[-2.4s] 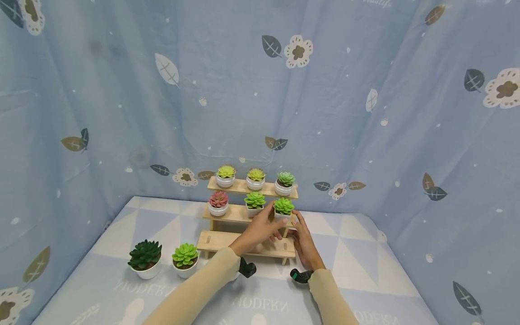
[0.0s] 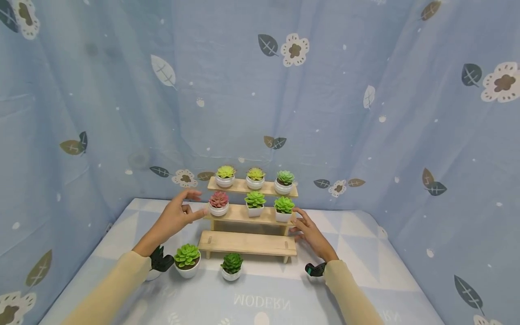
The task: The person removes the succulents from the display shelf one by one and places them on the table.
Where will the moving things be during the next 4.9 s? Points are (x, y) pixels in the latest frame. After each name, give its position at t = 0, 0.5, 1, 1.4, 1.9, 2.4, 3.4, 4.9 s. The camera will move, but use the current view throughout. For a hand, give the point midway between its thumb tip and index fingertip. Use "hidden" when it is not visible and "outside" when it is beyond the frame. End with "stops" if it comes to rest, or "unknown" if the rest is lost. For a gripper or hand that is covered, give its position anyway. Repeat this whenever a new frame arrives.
pink succulent in round white pot: (219, 203) (219, 203) (219, 203) (219, 203) (219, 203) (219, 203) (218, 203) (240, 223)
left hand: (202, 202) (206, 205) (209, 205) (210, 206) (209, 204) (216, 202) (215, 201) (238, 222)

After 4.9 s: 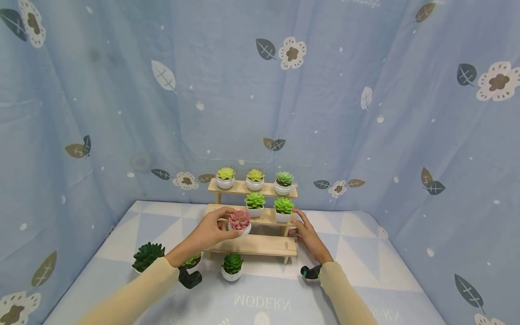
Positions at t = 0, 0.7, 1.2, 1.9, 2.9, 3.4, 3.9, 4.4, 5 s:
pink succulent in round white pot: (240, 223) (254, 240) (260, 250) (266, 261) (267, 271) stops
left hand: (238, 223) (252, 240) (260, 251) (266, 263) (268, 273) (263, 265) (260, 251) (246, 216) (240, 204)

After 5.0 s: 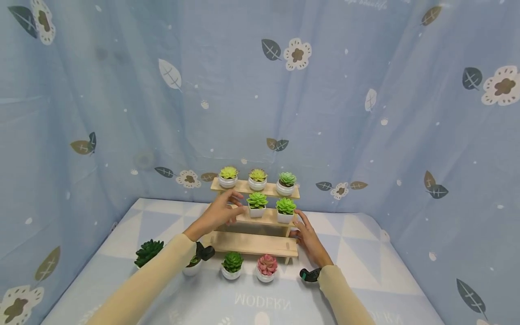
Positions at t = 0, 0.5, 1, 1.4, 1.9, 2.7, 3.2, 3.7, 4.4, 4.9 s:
green succulent in square white pot: (257, 205) (257, 205) (257, 205) (257, 204) (257, 204) (257, 205) (263, 210) (276, 226) (292, 254) (298, 263)
left hand: (242, 203) (244, 202) (249, 204) (250, 205) (251, 203) (251, 204) (257, 210) (269, 226) (286, 255) (293, 265)

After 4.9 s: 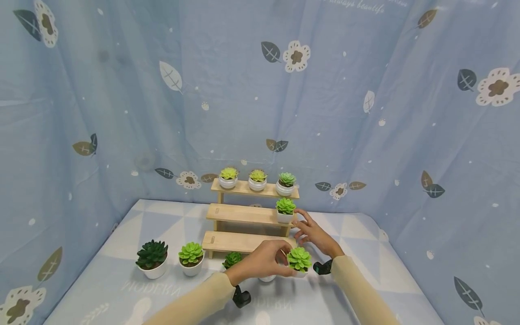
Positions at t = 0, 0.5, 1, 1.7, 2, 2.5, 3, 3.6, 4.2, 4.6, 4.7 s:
left hand: (294, 264) (295, 268) (294, 271) (292, 273) (289, 273) (283, 246) (276, 221) (273, 210) (275, 207) stops

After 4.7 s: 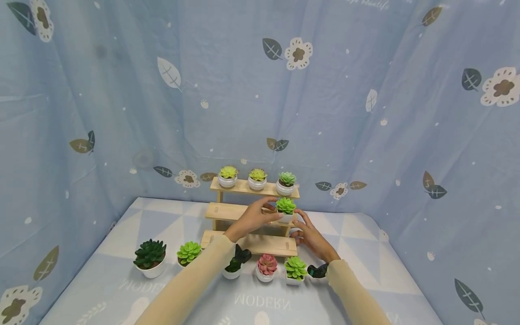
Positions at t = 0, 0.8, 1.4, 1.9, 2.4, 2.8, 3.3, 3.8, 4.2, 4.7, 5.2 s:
green succulent in square white pot: (285, 209) (285, 210) (284, 210) (284, 212) (280, 208) (273, 214) (256, 225) (241, 237) (222, 243) (191, 267) (173, 278)
left hand: (278, 206) (280, 206) (278, 208) (277, 211) (273, 208) (266, 213) (249, 224) (233, 237) (215, 242) (182, 264) (165, 277)

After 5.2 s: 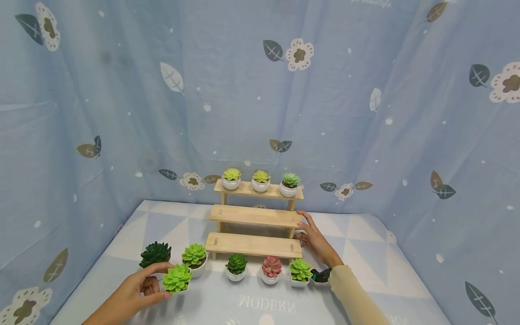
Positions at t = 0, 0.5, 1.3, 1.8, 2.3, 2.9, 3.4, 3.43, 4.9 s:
green succulent in square white pot: (177, 280) (172, 283) (169, 288) stops
left hand: (170, 279) (164, 279) (160, 286) (160, 288) (148, 287) (141, 245) (173, 218) (174, 217) (212, 184)

